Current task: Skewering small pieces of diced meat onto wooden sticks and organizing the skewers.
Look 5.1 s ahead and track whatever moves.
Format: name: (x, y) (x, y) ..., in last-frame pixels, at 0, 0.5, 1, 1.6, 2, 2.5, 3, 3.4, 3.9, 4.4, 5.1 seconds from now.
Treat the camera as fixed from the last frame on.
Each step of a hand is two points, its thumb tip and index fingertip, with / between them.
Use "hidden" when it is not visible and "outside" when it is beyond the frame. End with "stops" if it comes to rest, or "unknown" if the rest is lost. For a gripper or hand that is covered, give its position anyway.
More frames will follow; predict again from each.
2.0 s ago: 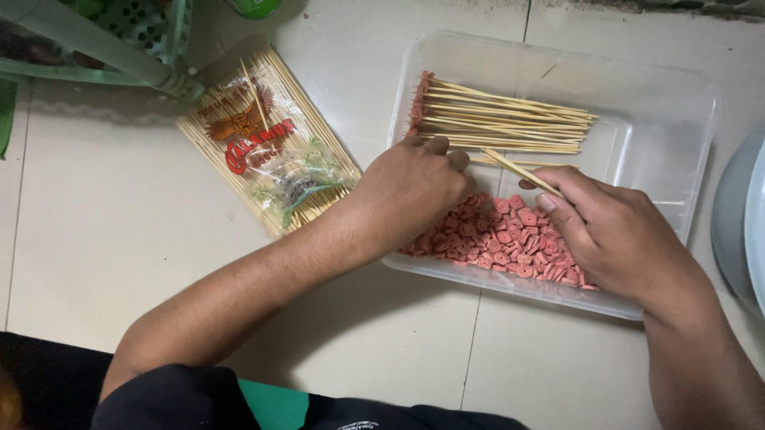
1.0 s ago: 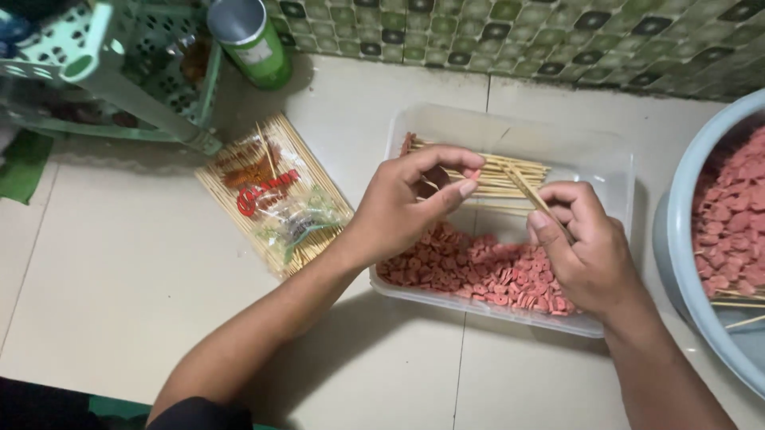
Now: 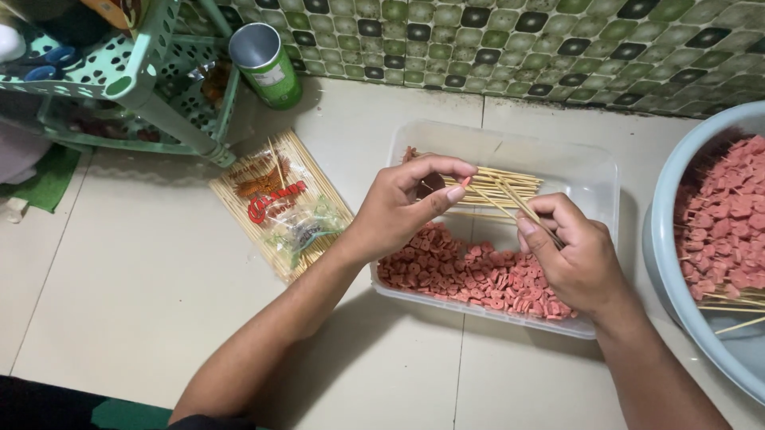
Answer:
small bunch of wooden skewers: (530, 213) (527, 215) (525, 208) (498, 203) (487, 160) (477, 159) (477, 153) (475, 164) (475, 165) (473, 166) (465, 163)
small pink meat slice: (466, 182) (472, 193) (466, 195) (435, 193) hidden hidden hidden hidden hidden hidden hidden
left hand: (461, 190)/(472, 172) (471, 204)/(479, 182) (460, 190)/(462, 183) (470, 291)/(463, 278) (474, 294)/(455, 283) (474, 292)/(452, 285) (474, 294)/(451, 286) (473, 293)/(451, 285) (474, 295)/(452, 287) (471, 297)/(451, 290) (467, 297)/(458, 290)
right hand: (521, 223)/(522, 220) (519, 225)/(519, 223) (524, 221)/(512, 223) (505, 213)/(492, 208) (493, 167)/(480, 153) (488, 168)/(465, 150) (492, 159)/(469, 141) (486, 172)/(473, 159) (485, 171)/(482, 174) (482, 172)/(476, 165) (467, 171)/(464, 154)

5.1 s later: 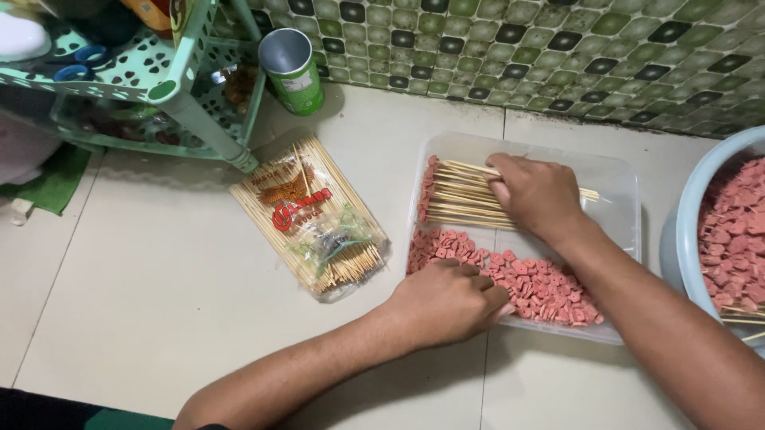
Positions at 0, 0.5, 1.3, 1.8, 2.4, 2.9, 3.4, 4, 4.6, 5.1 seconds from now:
small bunch of wooden skewers: (493, 174) (509, 221) (529, 203) (530, 198) (568, 187) (579, 205) (574, 205) (573, 205) (570, 207) (564, 190)
small pink meat slice: hidden hidden hidden hidden (536, 197) (524, 168) (525, 175) (528, 178) (519, 182) (515, 171)
left hand: (504, 308)/(493, 301) (491, 294)/(493, 284) (492, 253)/(500, 252) (492, 253)/(501, 246) (539, 207)/(544, 182) (528, 172)/(527, 151) (529, 176)/(532, 159) (530, 180)/(536, 161) (521, 176)/(527, 148) (566, 282)/(564, 267)
right hand: (495, 182)/(491, 166) (523, 235)/(510, 227) (540, 222)/(531, 217) (546, 218)/(532, 212) (572, 207)/(566, 192) (567, 214)/(569, 200) (566, 213)/(567, 204) (567, 214)/(569, 209) (562, 221)/(568, 212) (562, 208)/(561, 205)

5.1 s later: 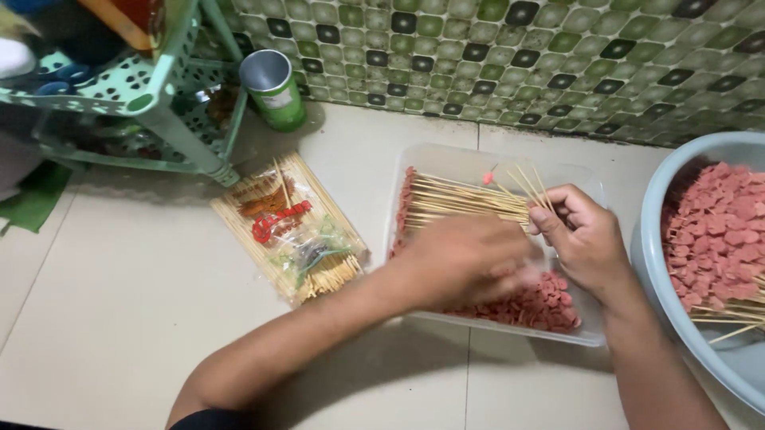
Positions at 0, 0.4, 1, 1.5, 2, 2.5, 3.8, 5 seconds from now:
small bunch of wooden skewers: (534, 195) (506, 198) (473, 180) (464, 183) (462, 180) (482, 215) (493, 221) (538, 195)
small pink meat slice: (488, 178) (446, 184) hidden hidden hidden hidden hidden hidden
left hand: (534, 279)/(533, 264) (509, 304)/(507, 289) (503, 307)/(504, 294) (507, 303)/(502, 297) (502, 305)/(498, 296) (480, 271)/(482, 265) (437, 281)/(441, 294) (480, 173)/(486, 174)
right hand: (533, 212)/(533, 210) (496, 204)/(489, 200) (464, 180)/(456, 174) (460, 184)/(459, 182) (465, 177)/(459, 172) (494, 226)/(481, 234) (508, 239)/(517, 248) (541, 212)/(538, 199)

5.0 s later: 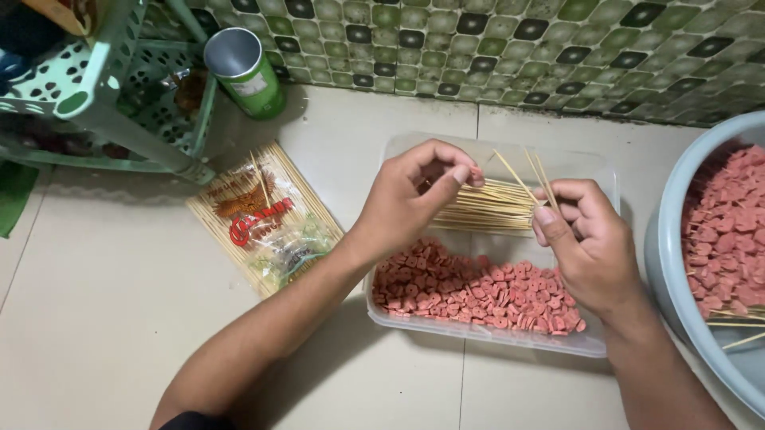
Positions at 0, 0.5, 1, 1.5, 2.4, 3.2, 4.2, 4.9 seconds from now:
small bunch of wooden skewers: (538, 191) (523, 200) (525, 199) (525, 201) (531, 201) (474, 186) (472, 184) (485, 231)
small pink meat slice: (475, 177) (466, 163) (472, 168) (480, 174) (471, 177) hidden hidden hidden
left hand: (468, 172)/(476, 173) (457, 164)/(462, 164) (466, 173)/(465, 168) (467, 182)/(471, 165) (464, 185)/(474, 186) (496, 306)/(486, 301) (492, 308)/(484, 302) (471, 276)/(467, 271)
right hand: (540, 211)/(538, 195) (525, 223)/(524, 207) (526, 221)/(528, 208) (526, 222)/(527, 208) (526, 211)/(518, 214) (469, 190)/(452, 184) (468, 187)/(453, 179) (500, 248)/(472, 238)

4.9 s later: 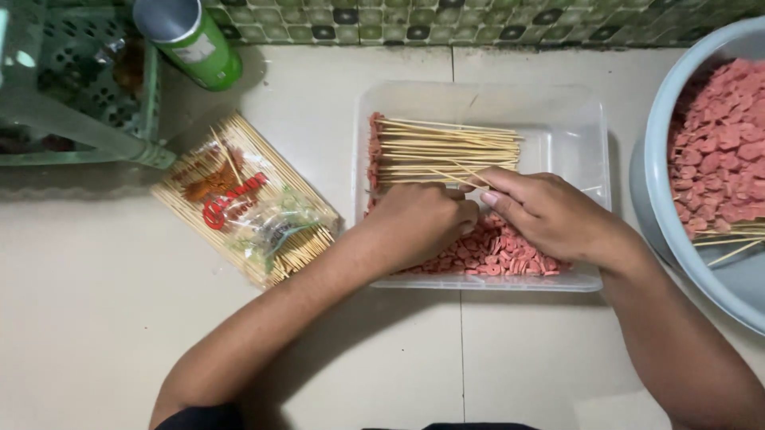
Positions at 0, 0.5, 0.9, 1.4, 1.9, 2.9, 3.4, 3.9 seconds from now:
small bunch of wooden skewers: (472, 180) (476, 176) (478, 172) (483, 175) (481, 175) (523, 166) (503, 172) (504, 174)
left hand: (462, 228)/(458, 224) (452, 233)/(458, 233) (454, 241)/(464, 246) (390, 243)/(399, 256) (404, 240)/(404, 253) (425, 162)/(435, 149) (434, 159)/(438, 146) (441, 167)/(444, 153)
right hand: (489, 196)/(459, 189) (494, 197)/(484, 203) (496, 188)/(473, 170) (499, 191)/(479, 178) (498, 191)/(476, 175) (518, 187)/(516, 164) (511, 189)/(505, 169) (506, 193)/(498, 171)

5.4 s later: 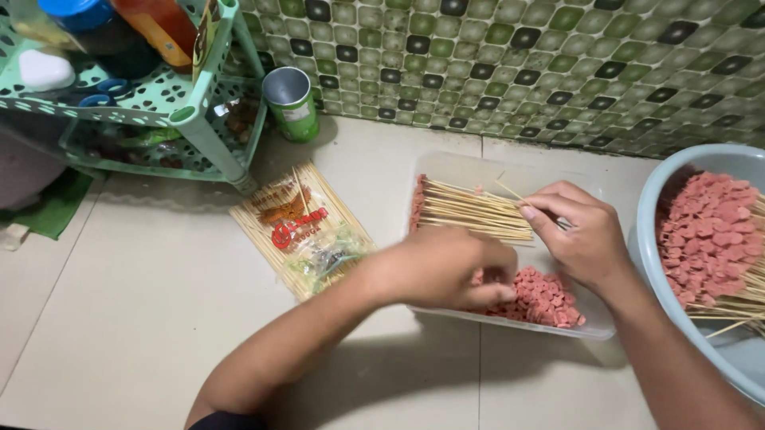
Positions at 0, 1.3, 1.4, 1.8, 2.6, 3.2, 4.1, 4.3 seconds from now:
small bunch of wooden skewers: (532, 205) (475, 200) (474, 201) (471, 200) (491, 220) (492, 235) stops
left hand: (507, 294)/(506, 284) (509, 303)/(496, 303) (507, 303)/(497, 302) (507, 304)/(497, 303) (484, 268)/(485, 261) (469, 269)/(468, 278) (461, 273)/(472, 280) (465, 279)/(470, 281)
right hand: (523, 207)/(516, 205) (461, 201)/(457, 196) (462, 203)/(456, 198) (462, 202)/(458, 198) (511, 233)/(488, 229) (515, 252)/(497, 234) stops

